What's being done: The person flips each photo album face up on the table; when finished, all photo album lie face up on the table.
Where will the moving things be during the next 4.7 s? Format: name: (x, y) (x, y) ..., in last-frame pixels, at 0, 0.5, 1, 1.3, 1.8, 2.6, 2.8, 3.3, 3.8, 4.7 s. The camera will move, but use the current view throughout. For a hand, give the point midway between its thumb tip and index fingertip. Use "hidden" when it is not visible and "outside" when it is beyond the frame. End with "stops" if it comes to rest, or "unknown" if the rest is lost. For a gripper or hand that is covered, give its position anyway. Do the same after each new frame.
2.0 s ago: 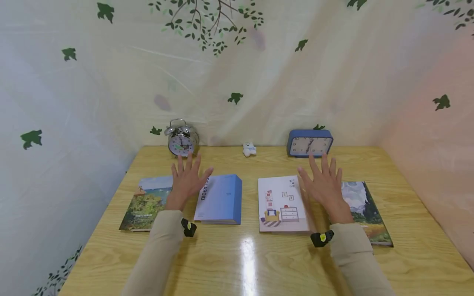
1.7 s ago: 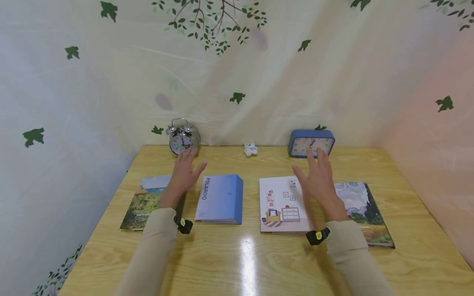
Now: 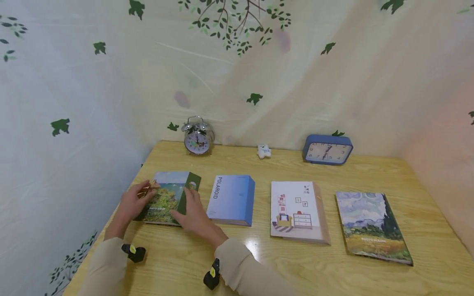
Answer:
green album with coastal painting cover: (168, 197) (169, 197) (170, 197) (171, 196) (173, 193) (172, 188) (167, 188) (159, 190) (157, 189) (159, 198)
left hand: (153, 185) (158, 190) (162, 191) (163, 191) (169, 191) (166, 182) (160, 181) (152, 178) (151, 177) (145, 187)
right hand: (180, 197) (179, 202) (179, 199) (178, 197) (182, 190) (182, 180) (175, 180) (168, 184) (165, 193) (170, 204)

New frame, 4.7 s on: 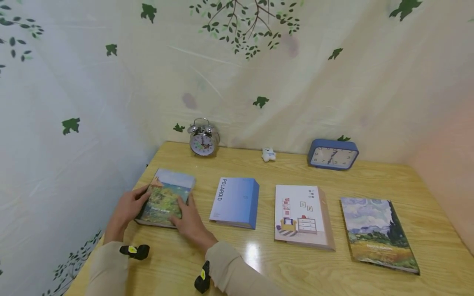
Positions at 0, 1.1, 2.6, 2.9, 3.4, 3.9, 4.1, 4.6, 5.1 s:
blue Polaroid album: (235, 202) (235, 202) (242, 199) (244, 198) (243, 197) (229, 194) (222, 194) (217, 196) (219, 203)
left hand: (150, 187) (168, 178) (236, 199) (240, 197) (239, 185) (225, 180) (222, 179) (211, 182) (207, 191)
right hand: (174, 204) (223, 174) (255, 191) (259, 189) (253, 184) (237, 181) (231, 186) (227, 194) (228, 201)

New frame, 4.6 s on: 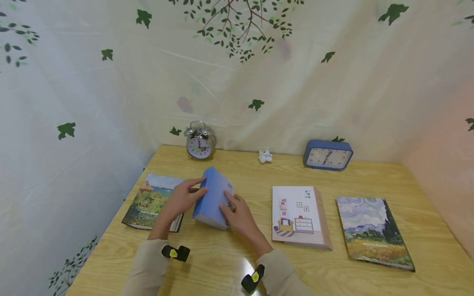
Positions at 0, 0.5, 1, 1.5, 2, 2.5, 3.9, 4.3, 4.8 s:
pale pink album with cartoon room cover: (300, 216) (300, 216) (300, 216) (300, 216) (300, 216) (299, 215) (311, 206) (308, 206) (293, 204)
left hand: (208, 184) (204, 194) (200, 189) (212, 179) (247, 189) (276, 209) (307, 205) (301, 194) (287, 188)
right hand: (224, 196) (225, 203) (226, 203) (256, 194) (305, 196) (317, 209) (326, 196) (317, 194) (301, 193)

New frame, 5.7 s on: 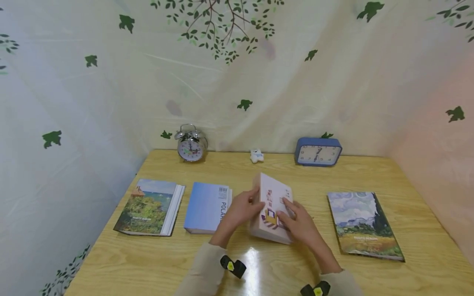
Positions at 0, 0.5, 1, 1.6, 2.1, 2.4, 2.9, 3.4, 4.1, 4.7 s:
dark green album with wheat field painting cover: (364, 225) (364, 225) (364, 225) (364, 225) (364, 225) (364, 225) (364, 225) (369, 222) (371, 217) (365, 214)
left hand: (262, 193) (261, 198) (258, 198) (285, 198) (317, 215) (331, 224) (342, 226) (349, 229) (360, 225) (354, 211)
right hand: (282, 204) (284, 206) (286, 206) (325, 202) (372, 207) (381, 214) (387, 218) (392, 217) (394, 209) (379, 204)

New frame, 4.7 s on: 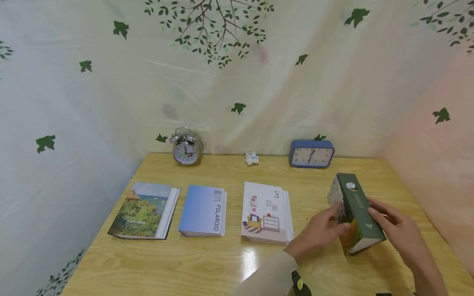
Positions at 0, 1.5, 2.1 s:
dark green album with wheat field painting cover: (355, 214) (327, 216) (335, 220)
left hand: (346, 211) (322, 206) (320, 210)
right hand: (370, 203) (333, 212) (338, 215)

